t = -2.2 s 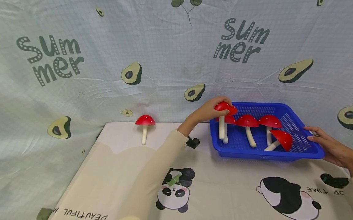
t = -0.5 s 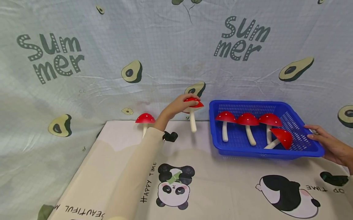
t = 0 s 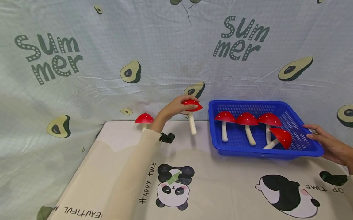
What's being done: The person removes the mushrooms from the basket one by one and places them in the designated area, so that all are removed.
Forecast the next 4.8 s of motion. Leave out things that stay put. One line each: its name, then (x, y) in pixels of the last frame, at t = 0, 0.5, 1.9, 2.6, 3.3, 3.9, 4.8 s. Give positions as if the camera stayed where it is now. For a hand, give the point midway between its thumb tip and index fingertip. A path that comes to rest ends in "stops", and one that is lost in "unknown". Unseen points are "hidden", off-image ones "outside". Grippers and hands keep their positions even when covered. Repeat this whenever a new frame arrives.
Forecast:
red-capped toy mushroom: (191, 114) (184, 118) (170, 124) (166, 123) stops
left hand: (195, 104) (188, 108) (171, 115) (168, 115) stops

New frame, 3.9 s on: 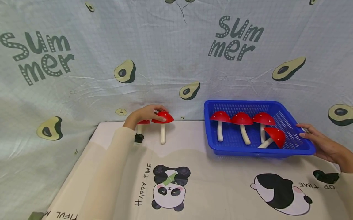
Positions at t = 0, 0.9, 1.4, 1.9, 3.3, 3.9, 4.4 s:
left hand: (164, 116) (163, 117) (163, 119) (163, 118) (199, 114) (213, 115) (225, 116)

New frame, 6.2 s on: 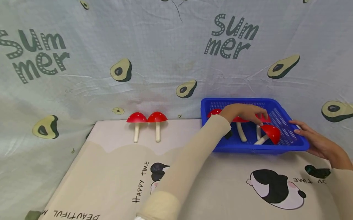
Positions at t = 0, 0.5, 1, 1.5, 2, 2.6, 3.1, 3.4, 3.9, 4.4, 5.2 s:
red-capped toy mushroom: (268, 136) (268, 136) (268, 136) (268, 136) (261, 138) (261, 132) (251, 121) (247, 119) (234, 117) (218, 116) (195, 119)
left hand: (262, 124) (263, 126) (268, 127) (271, 137) (266, 138) (267, 133) (261, 121) (257, 115) (244, 111) (225, 108) (200, 111)

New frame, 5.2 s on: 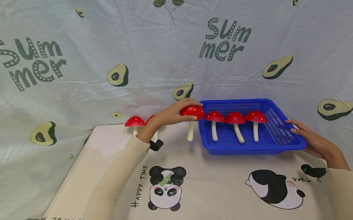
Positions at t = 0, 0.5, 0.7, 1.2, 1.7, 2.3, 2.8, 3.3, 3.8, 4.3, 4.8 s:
red-capped toy mushroom: (192, 121) (189, 122) (188, 123) (186, 125) (184, 128) (181, 130) (182, 130) (182, 130) (181, 128) stops
left hand: (197, 113) (193, 115) (192, 116) (190, 118) (188, 120) (185, 123) (186, 123) (185, 122) (184, 120) stops

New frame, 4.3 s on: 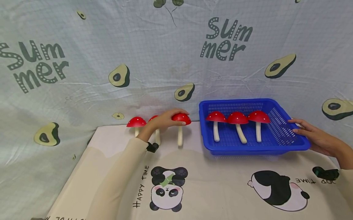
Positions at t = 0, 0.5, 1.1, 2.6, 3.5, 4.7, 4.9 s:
left hand: (184, 119) (183, 120) (181, 120) (180, 124) (182, 115) (215, 107) (217, 108)

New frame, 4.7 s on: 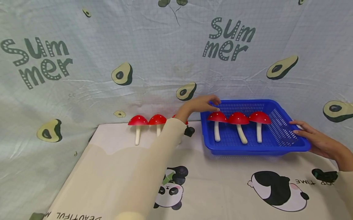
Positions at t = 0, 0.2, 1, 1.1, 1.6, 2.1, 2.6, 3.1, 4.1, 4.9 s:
red-capped toy mushroom: (217, 123) (217, 123) (217, 123) (217, 124) (218, 125) (218, 119) (215, 114) (214, 115) (209, 115) (197, 116)
left hand: (217, 107) (219, 108) (222, 116) (222, 117) (222, 120) (224, 114) (220, 104) (219, 106) (213, 104) (200, 107)

